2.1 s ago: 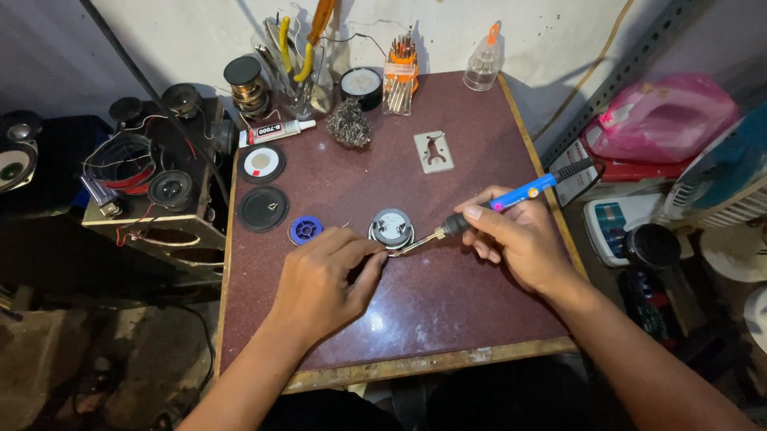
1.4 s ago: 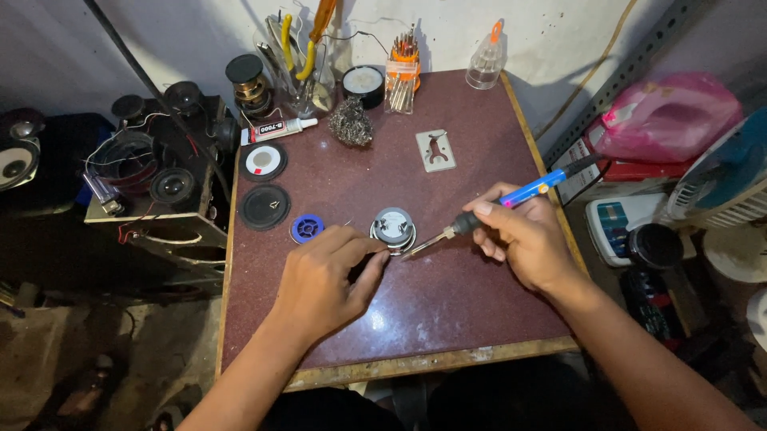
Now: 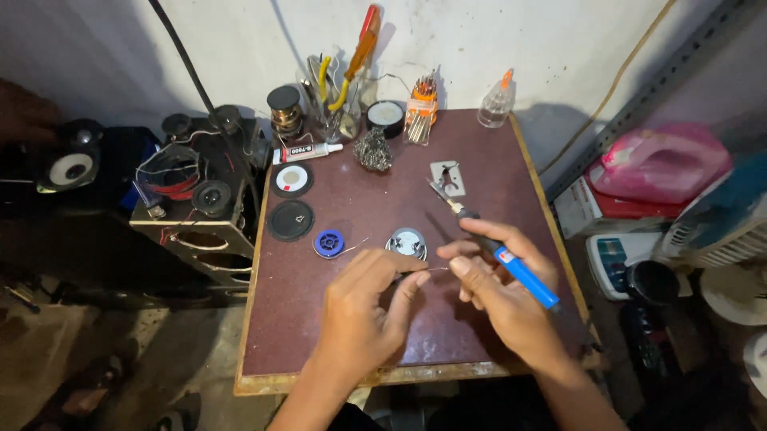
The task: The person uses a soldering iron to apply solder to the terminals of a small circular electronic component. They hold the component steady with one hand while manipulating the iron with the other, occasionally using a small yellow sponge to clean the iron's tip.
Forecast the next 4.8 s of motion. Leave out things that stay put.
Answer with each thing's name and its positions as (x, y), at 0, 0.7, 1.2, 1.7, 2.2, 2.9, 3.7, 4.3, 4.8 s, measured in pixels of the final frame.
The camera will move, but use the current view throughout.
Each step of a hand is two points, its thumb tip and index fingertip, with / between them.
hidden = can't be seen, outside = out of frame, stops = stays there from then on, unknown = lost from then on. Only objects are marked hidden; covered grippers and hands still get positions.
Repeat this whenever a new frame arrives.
blue soldering iron: (491, 245) (514, 264) (505, 268) (507, 263) (496, 260) (514, 254) (513, 246) (506, 243) (503, 242)
short black wire with stripped end: (413, 273) (414, 282) (424, 290) (421, 295) (425, 298) (367, 280) (382, 271) stops
left hand: (426, 274)/(425, 273) (424, 280)/(430, 282) (440, 291)/(443, 290) (434, 290)/(436, 290) (440, 292)/(439, 289) (390, 282)/(390, 284) (398, 273)/(395, 270) stops
right hand: (456, 261)/(463, 225) (467, 286)/(488, 248) (461, 287)/(482, 258) (471, 288)/(483, 253) (469, 290)/(479, 252) (506, 268)/(496, 227) (505, 238)/(490, 241) (493, 236)/(482, 237) (491, 235)/(480, 237)

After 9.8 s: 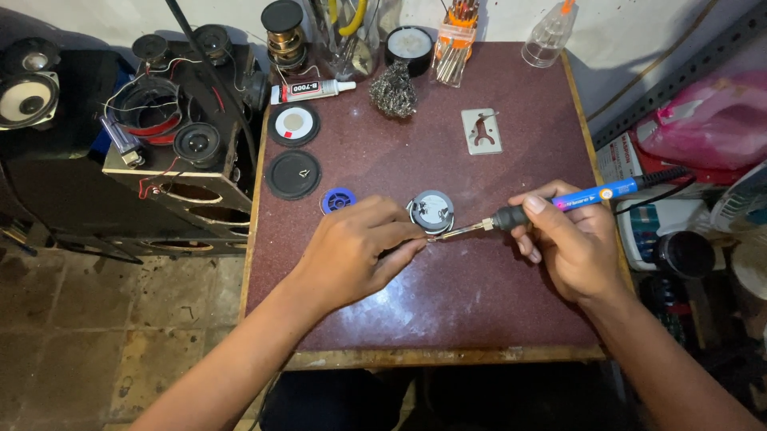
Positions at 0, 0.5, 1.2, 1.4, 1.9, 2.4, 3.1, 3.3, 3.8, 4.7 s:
blue soldering iron: (543, 208) (546, 208) (565, 201) stops
right hand: (531, 204)/(514, 204) (536, 204)/(518, 205) (557, 192)/(531, 197) (561, 188)/(534, 192) (566, 181)/(536, 186) (565, 184)/(536, 188) stops

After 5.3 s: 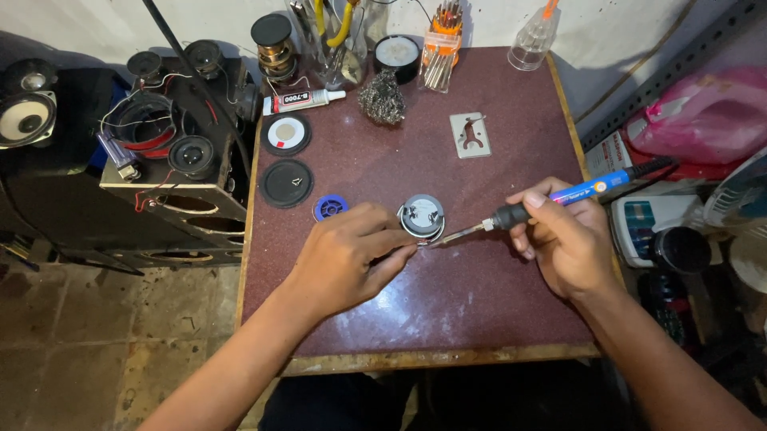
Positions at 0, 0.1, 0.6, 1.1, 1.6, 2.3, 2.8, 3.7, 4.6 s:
blue soldering iron: (539, 205) (540, 205) (541, 204) (554, 198) (572, 203) (540, 268) (551, 273) (589, 219) (521, 155)
short black wire with stripped end: (398, 248) (398, 248) (398, 247) (380, 236) (387, 264) (436, 285) (441, 280) (419, 266) (408, 254)
left hand: (413, 244)/(413, 243) (413, 245)/(415, 244) (413, 244)/(413, 243) (406, 238)/(409, 236) (420, 266)/(414, 259) (461, 288)/(455, 278) (461, 281)/(453, 274) (433, 265)/(428, 261) (424, 245)/(424, 246)
right hand: (530, 199)/(510, 201) (533, 199)/(511, 201) (532, 198)/(509, 201) (548, 191)/(521, 191) (566, 211)/(556, 164) (497, 282)/(511, 233) (502, 285)/(525, 241) (584, 222)/(576, 171) (515, 136)/(503, 137)

